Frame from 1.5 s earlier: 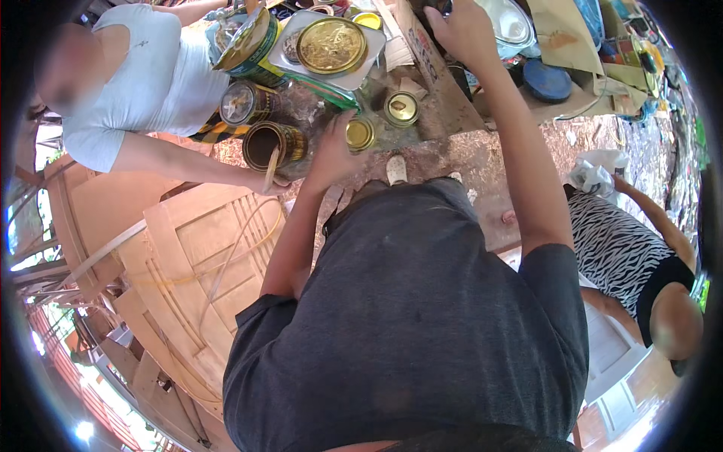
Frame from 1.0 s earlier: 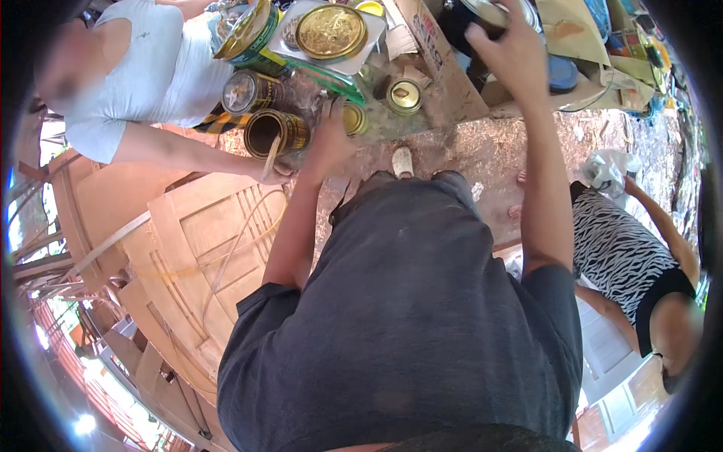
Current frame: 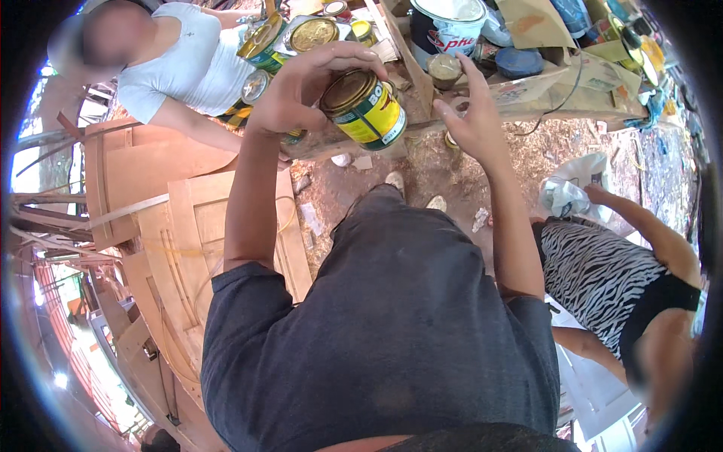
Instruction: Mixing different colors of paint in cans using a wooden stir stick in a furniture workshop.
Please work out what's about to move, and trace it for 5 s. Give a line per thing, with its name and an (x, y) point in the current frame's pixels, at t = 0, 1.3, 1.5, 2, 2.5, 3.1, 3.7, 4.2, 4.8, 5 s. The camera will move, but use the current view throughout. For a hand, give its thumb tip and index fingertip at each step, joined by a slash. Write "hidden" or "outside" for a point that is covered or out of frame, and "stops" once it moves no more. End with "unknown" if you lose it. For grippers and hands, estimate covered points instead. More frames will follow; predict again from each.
large wooden-handled chisel: (446, 77) (452, 78) (450, 80) (448, 78) (454, 77) (458, 80) (464, 76) (486, 141) (469, 152) (476, 166)
small yellow-green can of black paint: (365, 110) (336, 120) stops
small yellow-green can of red paint: hidden (386, 91) (391, 100) (383, 103) stops
small gold lid with black underside: (347, 92) (333, 116) stops
left hand: (325, 122)/(372, 50) (394, 99)/(383, 76) (390, 97)/(394, 77) (387, 105)/(387, 80) (383, 98)/(393, 75) (383, 99)/(394, 77) (402, 112)/(396, 100) (413, 118)/(398, 112) (479, 165)/(469, 163) (479, 188)/(470, 178)
right hand: (442, 99)/(461, 53) (441, 81)/(466, 68) (444, 81)/(468, 70) (443, 79)/(466, 67) (446, 78)/(469, 65) (445, 80)/(468, 72) (441, 79)/(456, 66) (488, 171)/(497, 147) (493, 181)/(490, 169) (482, 145)/(486, 138)

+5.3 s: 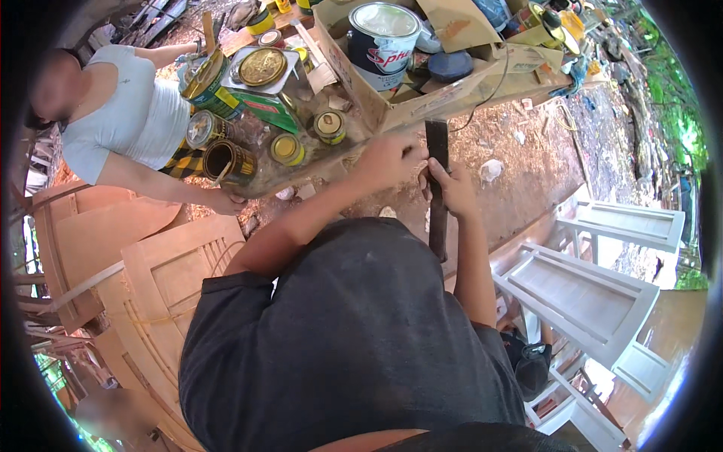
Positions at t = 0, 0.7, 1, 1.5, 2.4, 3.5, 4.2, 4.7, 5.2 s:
large wooden-handled chisel: (437, 190) (412, 198) (398, 186) (403, 171) (422, 118) (414, 127) (406, 155) (402, 161) (404, 163)
left hand: (423, 157)/(416, 153) (360, 149)/(356, 155) (337, 136)/(327, 113) (337, 137)/(330, 109) (368, 122)/(357, 108) (355, 122)/(337, 111) (354, 133)/(320, 115) stops
right hand: (429, 157)/(420, 161) (404, 165)/(392, 180) (374, 165)/(383, 161) (361, 142)/(360, 133) (365, 118)/(369, 125) (358, 127)/(362, 124) (354, 133)/(353, 132) stops

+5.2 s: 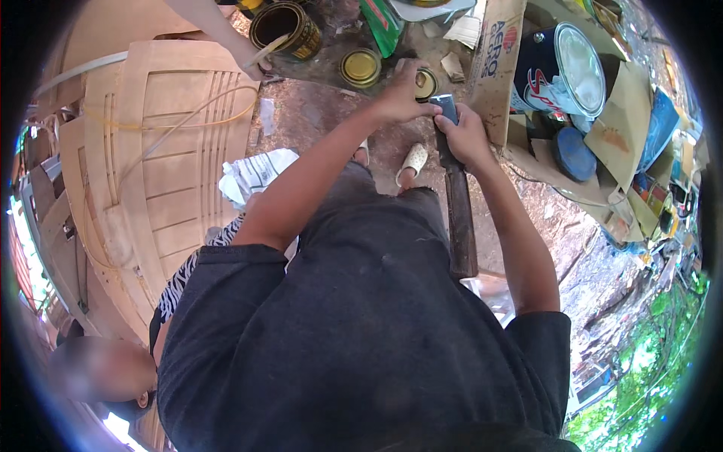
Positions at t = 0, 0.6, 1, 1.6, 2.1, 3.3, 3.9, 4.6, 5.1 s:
large wooden-handled chisel: (456, 184) (447, 176) (448, 182) (438, 176) (430, 179) (497, 194) (562, 155) hidden hidden
left hand: (439, 110)/(426, 62) (440, 106)/(425, 58) (438, 97)/(422, 54) (430, 96)/(426, 58) (430, 98)/(426, 58) (433, 90)/(421, 66) (436, 82)/(426, 68) (438, 65)/(415, 60) (439, 60)/(431, 60)
right hand: (437, 114)/(440, 110) (439, 112)/(446, 104) (437, 105)/(449, 105) (437, 105)/(448, 111) (439, 105)/(452, 116) (521, 88)/(540, 98) (578, 80)/(590, 91) (571, 78)/(586, 87) (552, 65)/(568, 65)

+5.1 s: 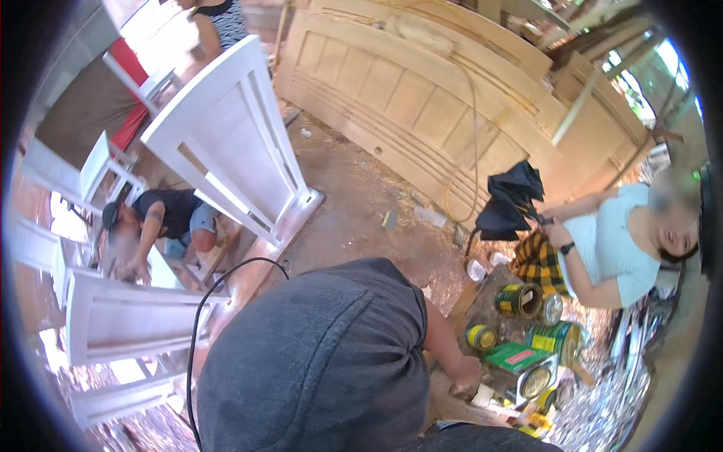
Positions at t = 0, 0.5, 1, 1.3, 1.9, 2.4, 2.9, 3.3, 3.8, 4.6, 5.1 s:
large wooden-handled chisel: hidden hidden hidden hidden hidden hidden (416, 440) (412, 392) (399, 388) (402, 376) (399, 377)
left hand: (460, 380)/(460, 374) (456, 379)/(461, 371) (455, 378)/(455, 373) (456, 374)/(457, 370) (456, 375)/(457, 370) (453, 376)/(455, 372) (456, 371)/(462, 363) (453, 372)/(480, 368) (451, 368)/(477, 370) (449, 375)/(473, 370) (454, 367)/(460, 370)
right hand: (464, 446)/outside (470, 418)/(470, 430) (464, 421)/(466, 433) (466, 423)/(470, 436) (466, 424)/(471, 437) (460, 431)/(465, 445) (452, 420)/(475, 431) (429, 380)/(456, 385) (436, 378)/(457, 390) stops

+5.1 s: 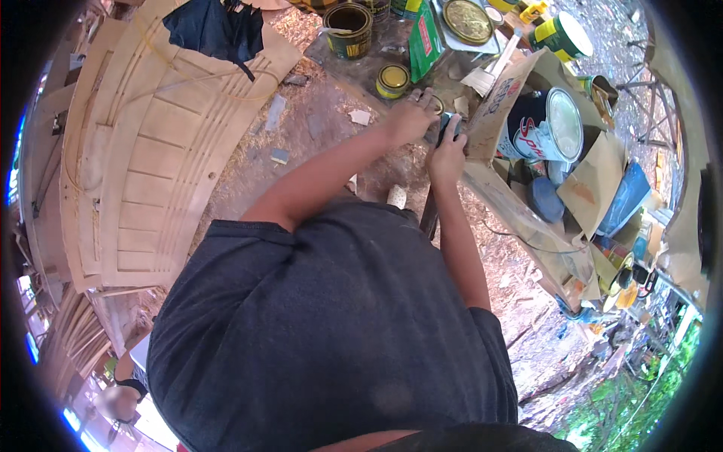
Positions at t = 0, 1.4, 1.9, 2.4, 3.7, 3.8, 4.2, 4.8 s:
large wooden-handled chisel: (434, 186) (479, 201) (526, 237) (524, 218) (433, 125) (433, 126) (435, 113) (428, 132)
small yellow-green can of black paint: (392, 81) (392, 81) (392, 81) (392, 81) (395, 83) (396, 85) (408, 77) hidden
small gold lid with red underside: (434, 104) (428, 88) (561, 113) stops
left hand: (428, 118)/(433, 109) (432, 77)/(426, 77) (554, 94)/(547, 92) (486, 102)/(485, 101) (386, 77)/(382, 68) (385, 78)/(383, 66) (399, 85)/(397, 71) (395, 79)/(391, 73)
right hand: (439, 139)/(459, 113) (480, 169)/(523, 153) (543, 211)/(579, 218) (536, 189)/(576, 192) (411, 93)/(416, 57) (414, 95)/(419, 59) (410, 93)/(412, 62) (387, 113)/(397, 82)

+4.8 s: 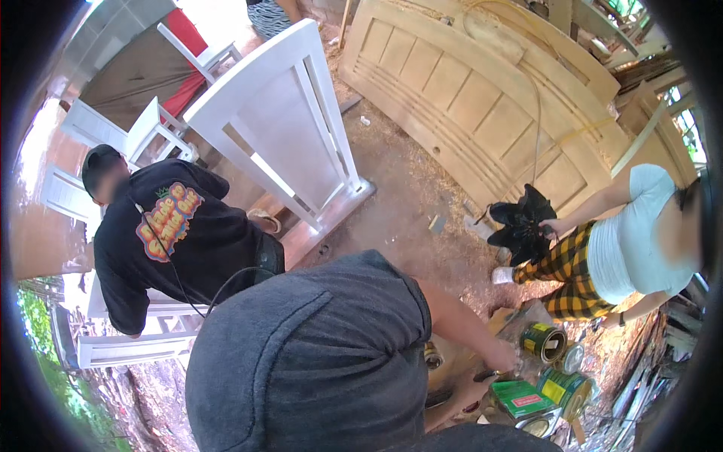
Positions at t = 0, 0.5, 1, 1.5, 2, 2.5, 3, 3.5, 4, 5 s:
large wooden-handled chisel: (452, 392) (456, 390) (443, 395) (439, 406) (426, 394) (431, 376) (445, 372) outside outside (433, 451)
small gold lid with black underside: hidden hidden hidden hidden (495, 360) (497, 359) (503, 364) (501, 370) (501, 376) (512, 357)
left hand: (495, 366)/(500, 363) (493, 361)/(503, 357) (483, 360)/(492, 357) (485, 368)/(497, 364) (482, 365)/(505, 359) (480, 366)/(504, 363) (488, 369)/(510, 367) (490, 375)/(510, 371) (493, 378)/(506, 378) (518, 350)/(516, 346)
right hand: (474, 365)/(495, 372) (479, 369)/(486, 370) (476, 377)/(477, 379) (477, 380)/(480, 382) (474, 379)/(475, 381) (476, 372)/(475, 375) (485, 377)/(484, 382) outside (459, 449)/outside (460, 450)/outside

